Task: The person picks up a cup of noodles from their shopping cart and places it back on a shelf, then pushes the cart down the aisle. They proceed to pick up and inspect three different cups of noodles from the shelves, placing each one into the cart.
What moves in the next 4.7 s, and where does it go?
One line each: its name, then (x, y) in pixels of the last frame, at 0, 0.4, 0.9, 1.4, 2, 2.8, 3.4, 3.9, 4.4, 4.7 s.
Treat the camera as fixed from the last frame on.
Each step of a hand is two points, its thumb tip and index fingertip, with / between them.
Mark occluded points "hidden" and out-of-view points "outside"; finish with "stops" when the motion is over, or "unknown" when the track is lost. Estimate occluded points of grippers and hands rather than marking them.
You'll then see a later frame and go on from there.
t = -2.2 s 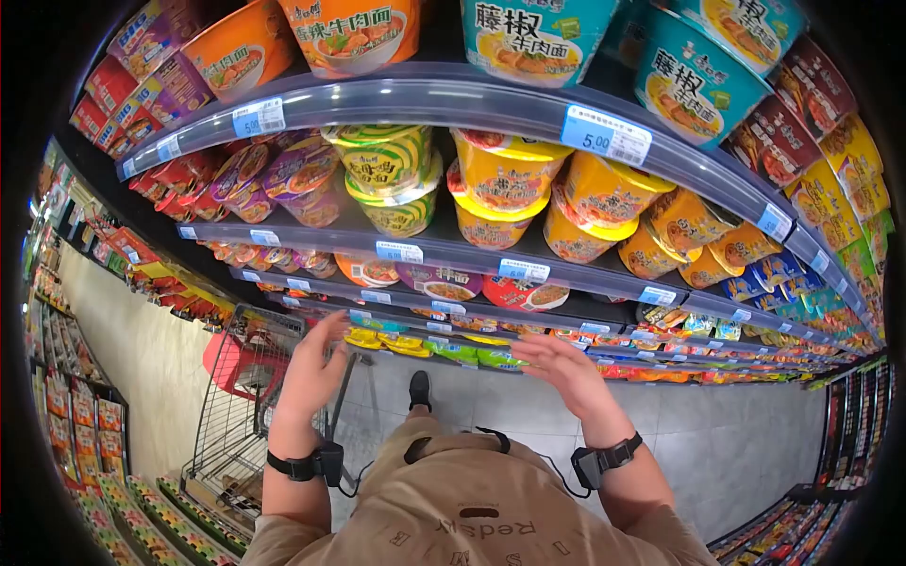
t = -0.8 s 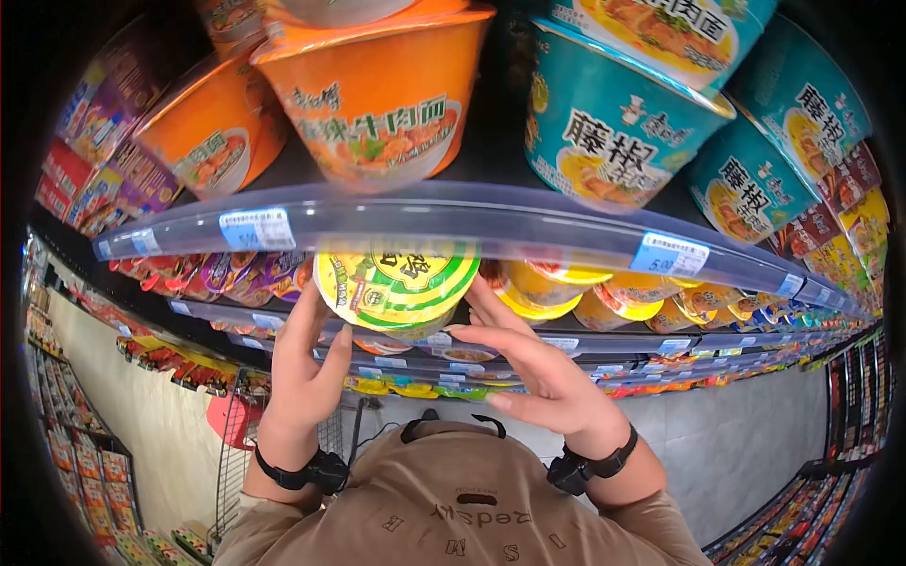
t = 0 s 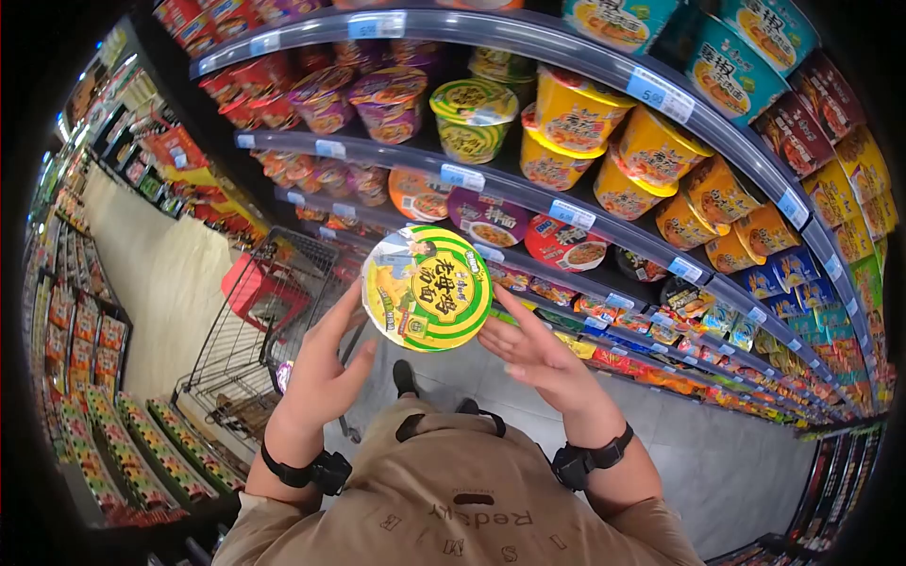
green and yellow noodle cup: (428, 289) (320, 342) (206, 413) (213, 429) (235, 397) (281, 382) (271, 379) stops
left hand: (367, 345)/(361, 278) (286, 403)/(266, 347) (202, 456)/(184, 425) (210, 461)/(198, 438) (231, 419)/(230, 404) (282, 400)/(286, 401) (253, 406)/(250, 403) (213, 440)/(206, 429) (232, 437)/(228, 423) (240, 414)/(238, 399)
right hand: (508, 372)/(497, 287) (383, 399)/(367, 331) (220, 428)/(218, 393) (217, 431)/(221, 410) (233, 382)/(242, 378) (279, 364)/(281, 366) (273, 352)/(279, 353) (276, 356)/(276, 352) (334, 382)/(335, 375) (371, 381)/(367, 373)

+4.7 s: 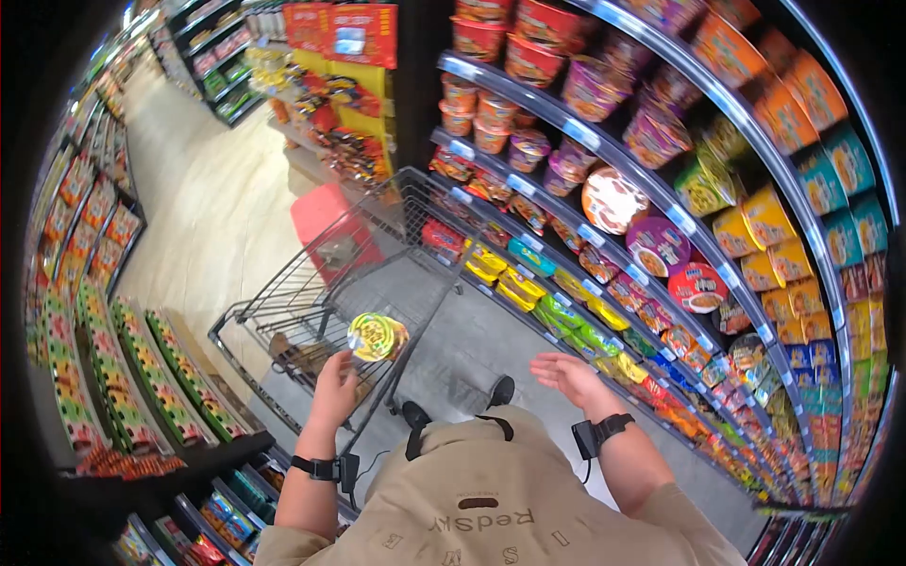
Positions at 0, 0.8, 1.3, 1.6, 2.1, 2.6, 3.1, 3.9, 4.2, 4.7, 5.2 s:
green and yellow noodle cup: (704, 184) (704, 184) (704, 184) (704, 184) (704, 189) (717, 191) (672, 246) (477, 281) (375, 302) (339, 294) (364, 260)
left hand: (352, 374)/(351, 354) (578, 273)/(584, 250) (637, 228)/(647, 206) (673, 195)/(686, 175) (685, 192)/(688, 163) (690, 206)/(701, 170) (643, 278)/(653, 232) (440, 338)/(425, 284) (351, 361)/(326, 313) (329, 348)/(304, 306) (343, 271)/(337, 259)
right hand: (550, 365)/(538, 356) (687, 367)/(678, 350) (711, 307)/(704, 284) (733, 264)/(732, 232) (723, 239)/(725, 207) (733, 259)/(735, 233) (703, 316)/(703, 288) (565, 293)/(525, 264) (451, 300)/(419, 277) (385, 281)/(367, 270) (389, 238)/(387, 240)

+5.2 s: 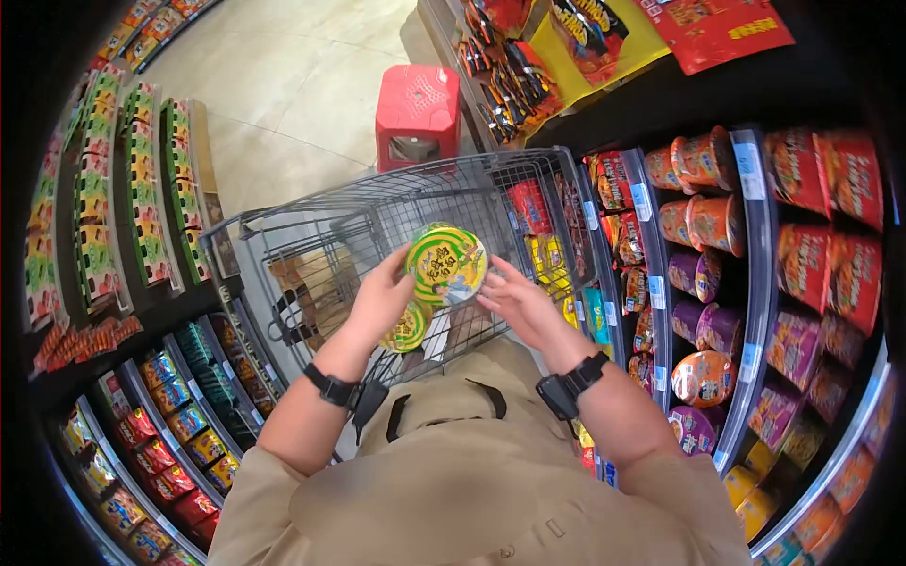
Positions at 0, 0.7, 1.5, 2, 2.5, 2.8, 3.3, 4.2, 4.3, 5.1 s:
green and yellow noodle cup: (446, 266) (460, 277) (457, 285) stops
left hand: (412, 277)/(411, 244) (449, 271)/(444, 270) (439, 246)/(437, 244) (349, 331)/(351, 312) (344, 383)/(350, 362) (381, 387)/(389, 363) (570, 423)/(581, 405) (648, 450)/(660, 434) (660, 442)/(676, 424) (768, 410)/(789, 392)
right hand: (496, 283)/(488, 258) (471, 278)/(468, 281) (495, 274)/(490, 271) (532, 293)/(520, 282) (576, 409)/(567, 388) (606, 447)/(602, 428) (641, 506)/(644, 490) (679, 521)/(684, 504) (689, 516)/(694, 498) (757, 476)/(772, 448)

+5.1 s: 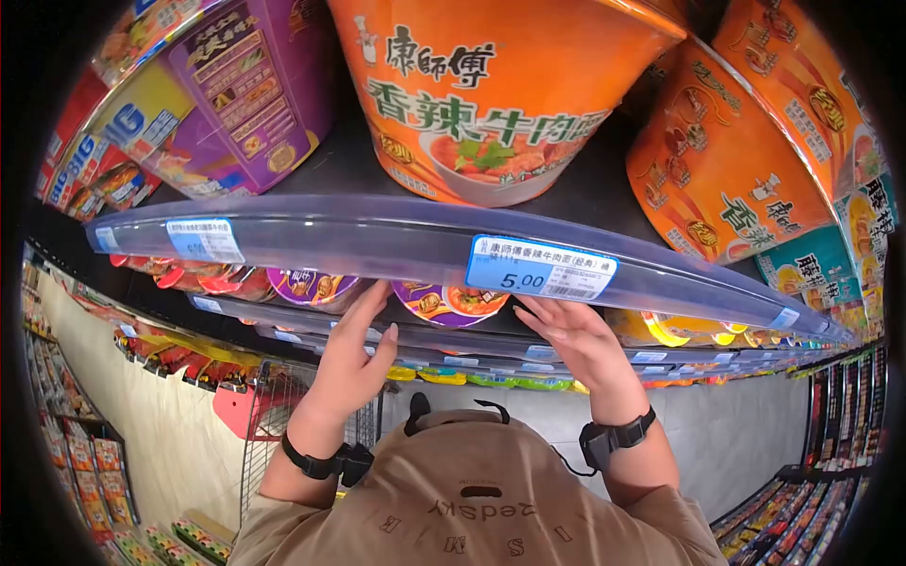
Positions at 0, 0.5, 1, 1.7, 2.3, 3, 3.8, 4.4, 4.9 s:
purple noodle cup: (450, 299) (451, 298) (487, 362) (465, 494) outside outside (315, 485) (357, 475) (357, 474)
left hand: (392, 332)/(384, 282) (407, 338)/(391, 274) (438, 424)/(418, 369) (456, 553)/(426, 523) outside outside (303, 510)/(291, 496) (331, 480)/(334, 481) (327, 478)/(330, 481)
right hand: (554, 334)/(531, 278) (540, 356)/(519, 284) (595, 431)/(558, 359) (557, 503)/(511, 470) outside/(373, 559) outside (300, 482)/(302, 474) (337, 467)/(340, 470) (339, 463)/(345, 458)

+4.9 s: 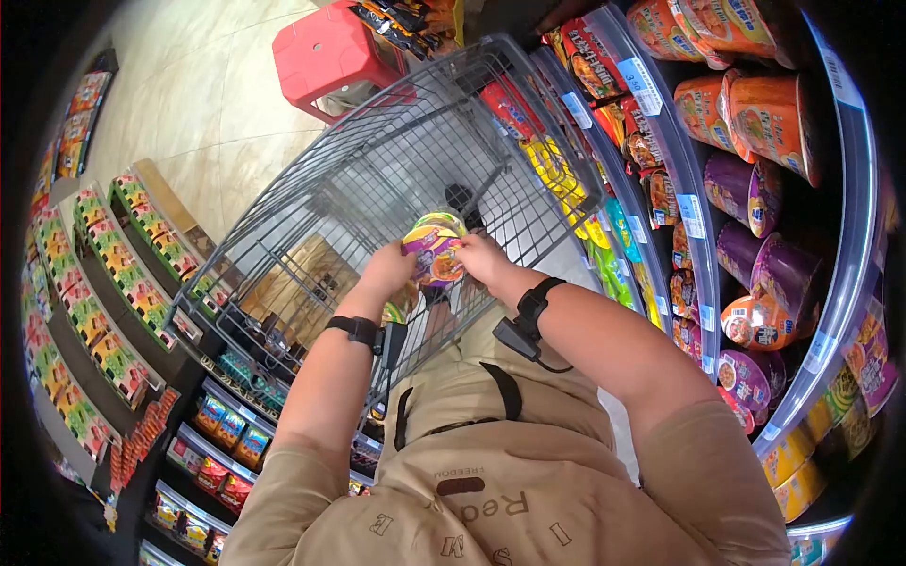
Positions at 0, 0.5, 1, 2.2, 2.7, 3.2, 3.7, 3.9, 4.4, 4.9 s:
purple noodle cup: (880, 347) (880, 347) (880, 347) (880, 347) (880, 347) (880, 347) (880, 347) (880, 347) (880, 347) (875, 370)
left hand: (412, 255)/(405, 254) (367, 286)/(361, 256) (298, 403)/(290, 379) (485, 449)/(502, 430) (641, 470)/(663, 448) (676, 472)/(696, 445) (790, 429)/(826, 406) (840, 397)/(872, 374) unknown
right hand: (453, 251)/(456, 242) (463, 246)/(461, 234) (534, 342)/(519, 316) (629, 448)/(626, 433) (672, 449)/(673, 436) (719, 461)/(725, 449) (782, 473)/(789, 456) (817, 458)/(829, 433) (837, 401)/(850, 369) (825, 411)/(849, 374)

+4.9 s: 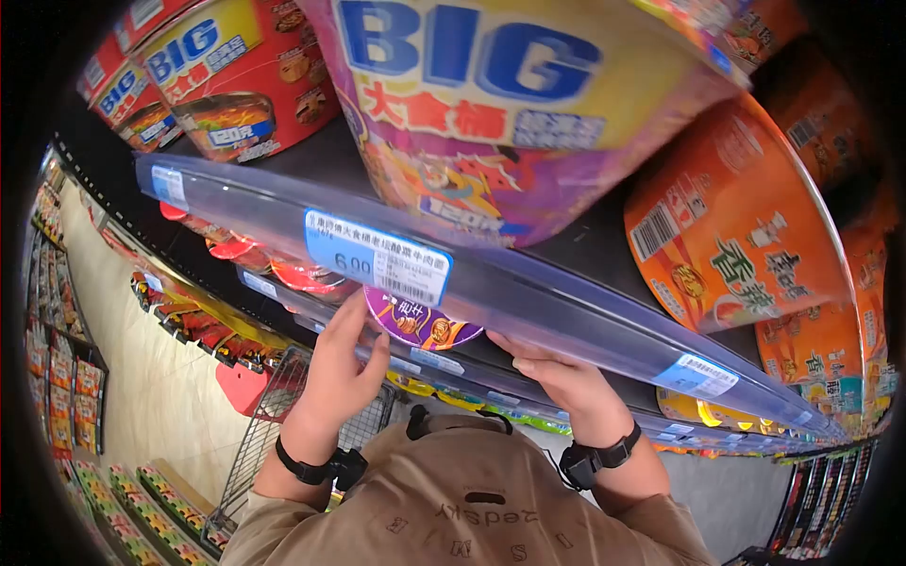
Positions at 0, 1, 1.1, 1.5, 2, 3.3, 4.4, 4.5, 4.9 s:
purple noodle cup: (425, 314) (518, 519) (509, 531) outside outside (309, 507) (332, 480) stops
left hand: (381, 338)/(378, 289) (482, 562)/(475, 535) outside/(469, 550) outside outside (304, 531)/(287, 511) (317, 501)/(311, 492) (311, 505)/(303, 494) (317, 528)/(307, 519)
right hand: (519, 368)/(508, 319) (602, 532)/(566, 491) (591, 541)/(553, 503) outside/(476, 553) outside (318, 512)/(315, 495) (334, 477)/(336, 471) (338, 474)/(340, 471) (335, 517)/(338, 518)

